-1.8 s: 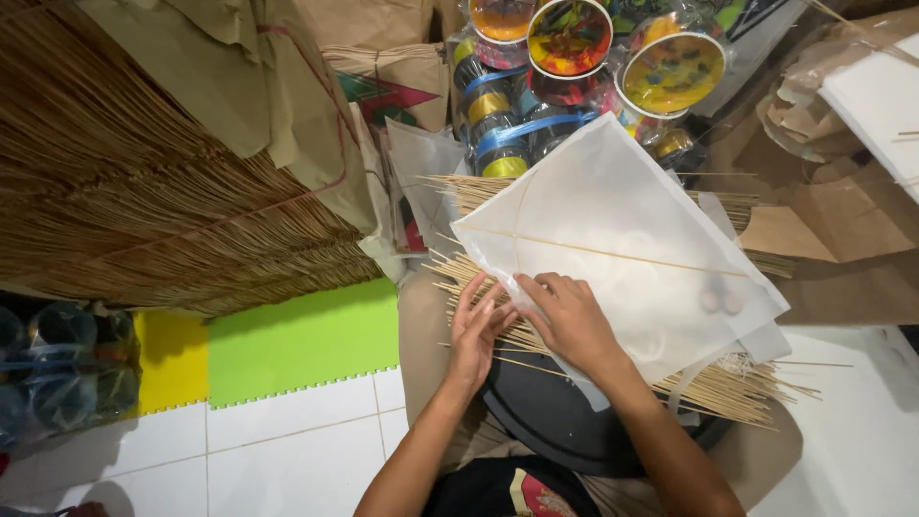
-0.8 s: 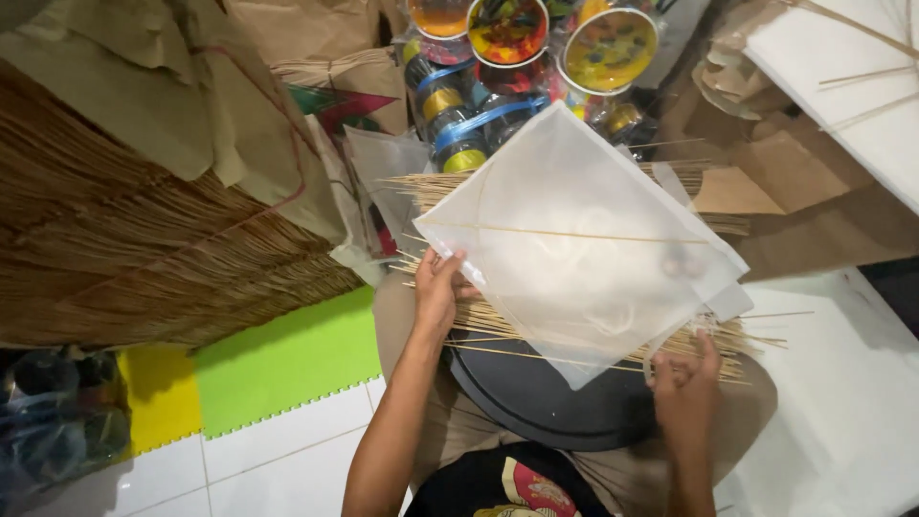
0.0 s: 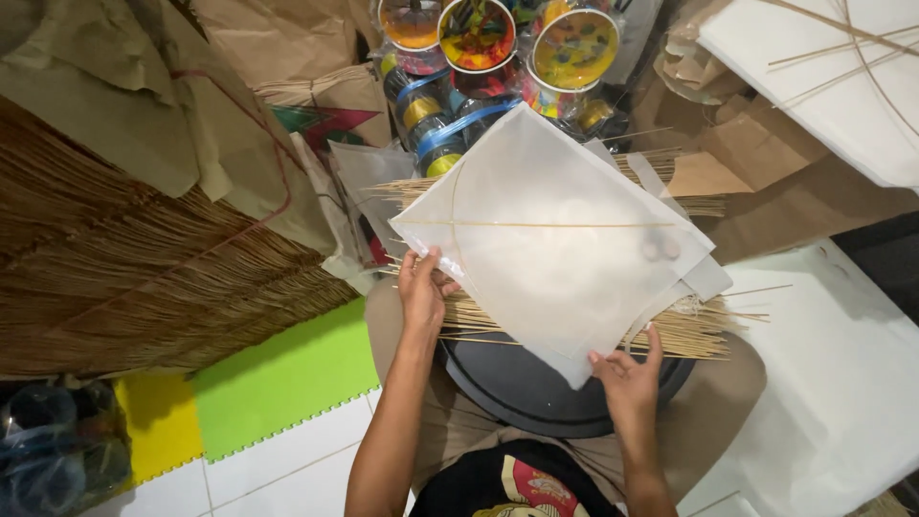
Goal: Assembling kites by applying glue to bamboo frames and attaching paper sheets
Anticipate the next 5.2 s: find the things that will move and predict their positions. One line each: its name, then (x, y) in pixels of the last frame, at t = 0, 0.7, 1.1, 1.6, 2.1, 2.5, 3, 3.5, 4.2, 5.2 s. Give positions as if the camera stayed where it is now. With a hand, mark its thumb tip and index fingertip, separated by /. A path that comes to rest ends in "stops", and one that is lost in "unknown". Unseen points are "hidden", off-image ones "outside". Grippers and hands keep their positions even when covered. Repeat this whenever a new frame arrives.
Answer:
white diamond paper kite with bamboo frame: (546, 237) (557, 235) (556, 231) (556, 226) stops
left hand: (433, 252)/(430, 246) (433, 254)/(439, 249) (430, 254)/(437, 252) (444, 276)/(471, 275) (444, 276)/(468, 284) (447, 276)/(464, 286) (443, 277)/(465, 284) (432, 272)/(464, 271) (432, 273)/(461, 272) (443, 276)/(456, 268)
right hand: (597, 360)/(649, 328) (614, 364)/(668, 336) (646, 352)/(696, 325) (530, 333)/(532, 304) (483, 311)/(472, 287) (478, 308)/(472, 280) (472, 301)/(465, 273) (468, 305)/(464, 281) (465, 303)/(468, 278) (488, 304)/(479, 278)

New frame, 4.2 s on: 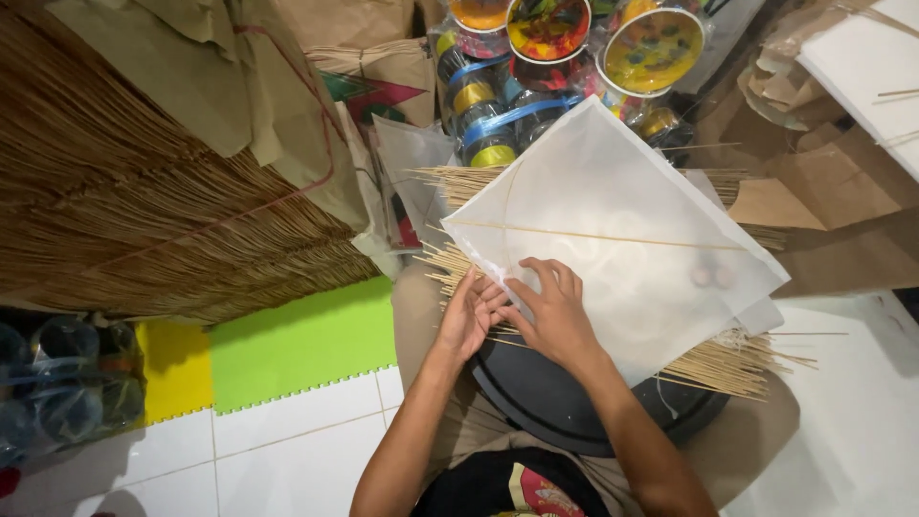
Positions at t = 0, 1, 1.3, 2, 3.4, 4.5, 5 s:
left hand: (468, 272)/(497, 276) (480, 278)/(493, 270) (478, 272)/(481, 264) (505, 302)/(514, 296) (522, 317)/(529, 310) stops
right hand: (501, 311)/(508, 286) (524, 316)/(520, 288) (524, 320)/(520, 292) (525, 317)/(529, 285) (520, 312)/(514, 299) (517, 323)/(518, 303) (518, 326)/(526, 309)

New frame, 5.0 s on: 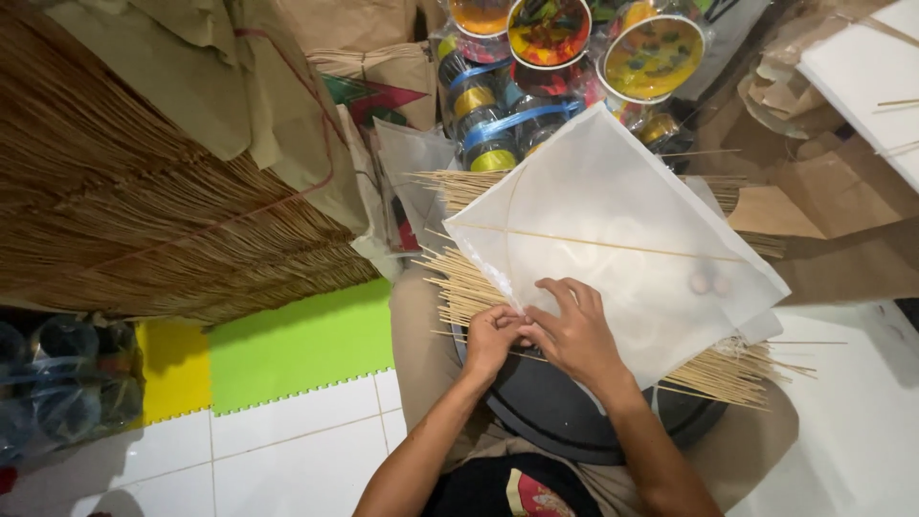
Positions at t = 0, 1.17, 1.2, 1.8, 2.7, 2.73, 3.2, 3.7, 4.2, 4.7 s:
white diamond paper kite with bamboo frame: (609, 247) (605, 246) (605, 246) (606, 243) (602, 246) (602, 246) (608, 246) (603, 256) (601, 269) (607, 279)
left hand: (527, 321)/(526, 316) (524, 320)/(521, 314) (524, 319)/(521, 314) (524, 314)/(523, 311) (522, 312)/(521, 308) (522, 312)/(521, 308) (513, 306)/(520, 306) (509, 312)/(510, 328) (504, 313)/(494, 333) (466, 311)/(499, 295)
right hand: (520, 329)/(528, 312) (517, 329)/(522, 309) (518, 330)/(525, 313) (527, 329)/(530, 309) (542, 334)/(534, 316) (542, 334)/(534, 316) (535, 333)/(530, 313) (541, 334)/(531, 317) (545, 335)/(539, 318) (649, 332)/(668, 317)

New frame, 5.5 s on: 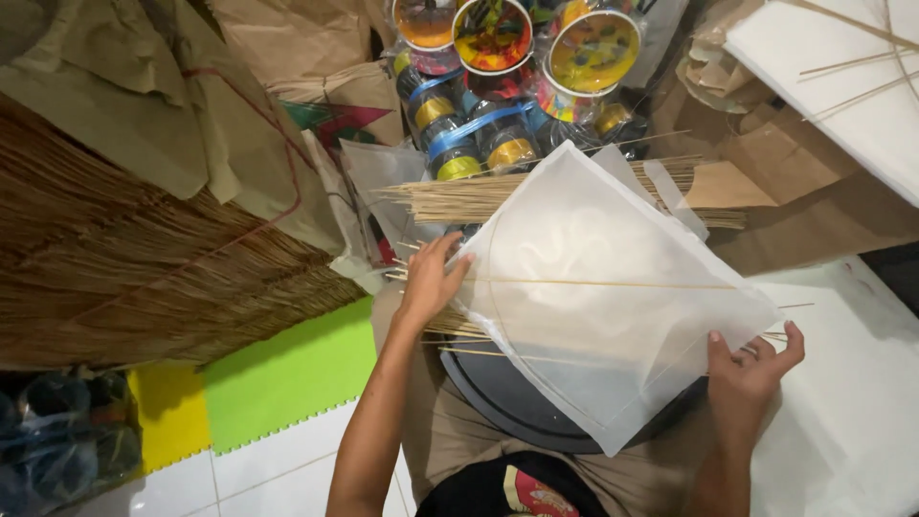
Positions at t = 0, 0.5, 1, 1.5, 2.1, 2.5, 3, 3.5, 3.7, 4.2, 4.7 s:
white diamond paper kite with bamboo frame: (603, 289) (589, 254) (572, 224) (576, 218) (582, 214) (581, 213) (584, 216) (587, 219) (587, 220) (584, 220) (593, 223)
left hand: (469, 260)/(459, 235) (445, 252)/(442, 240) (439, 246)/(436, 233) (443, 235)/(440, 218) (462, 231)/(461, 212) (492, 280)/(514, 253) (503, 276)/(523, 267) (506, 278)/(519, 268) (504, 277)/(517, 268) (559, 310)/(571, 295) (567, 347)/(582, 327)
right hand: (716, 338)/(789, 328) (727, 280)/(790, 254) (653, 256)/(680, 239) (562, 312)/(552, 292) (581, 308)/(571, 287) (588, 311)/(574, 290) (625, 313)/(612, 292) (641, 320)/(633, 297) (644, 320)/(636, 297) (646, 324)/(640, 299) (650, 326)/(648, 300)

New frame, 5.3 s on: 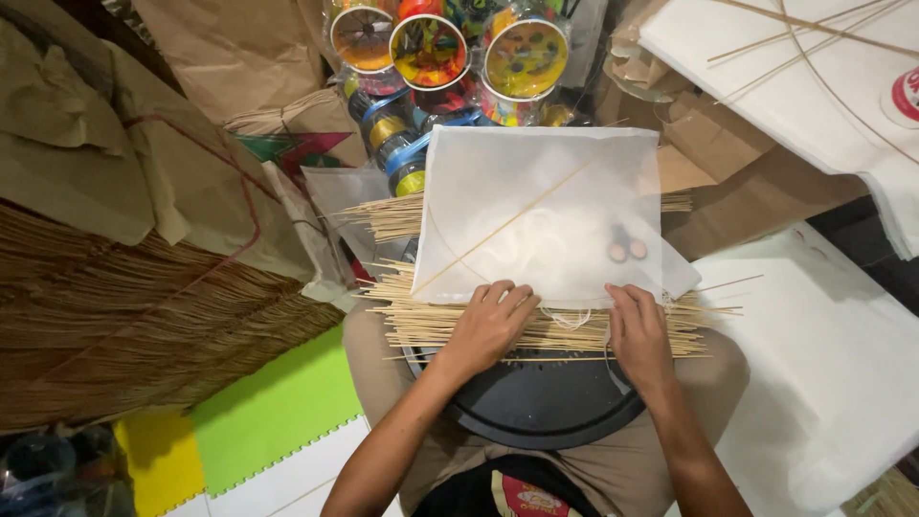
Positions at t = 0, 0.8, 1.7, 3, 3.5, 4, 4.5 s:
left hand: (531, 312)/(536, 297) (535, 309)/(544, 300) (626, 316)/(617, 293) (606, 295)/(624, 243) (545, 306)/(561, 289) (548, 302)/(552, 301) (550, 301)/(548, 303)
right hand: (613, 308)/(605, 284) (853, 198)/outside (918, 94)/outside (769, 226)/(802, 197) (583, 315)/(588, 290) (567, 306)/(563, 302) (569, 318)/(572, 305)

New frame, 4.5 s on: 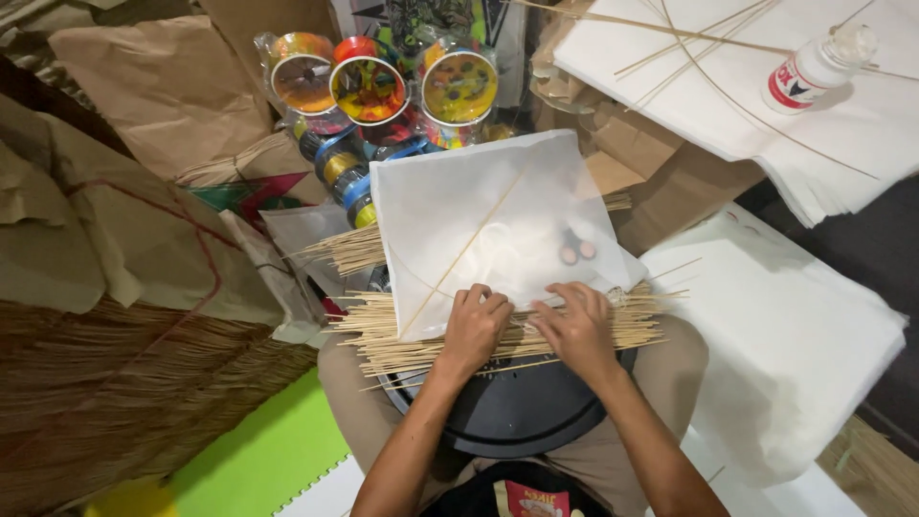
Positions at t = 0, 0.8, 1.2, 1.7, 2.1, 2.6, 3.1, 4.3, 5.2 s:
left hand: (512, 308)/(510, 310) (512, 308)/(513, 312) (516, 309)/(512, 314) (514, 308)/(514, 312) (516, 311)/(514, 313) (513, 311)/(513, 313) (504, 314)/(507, 309) (808, 124)/(835, 86) (548, 325)/(559, 267)
right hand: (533, 320)/(534, 308) (552, 315)/(550, 305) (531, 310)/(530, 310) (530, 313)/(538, 313) (532, 313)/(541, 314) (529, 314)/(534, 310) (537, 314)/(540, 306) (839, 102)/(857, 82) (598, 314)/(604, 289)

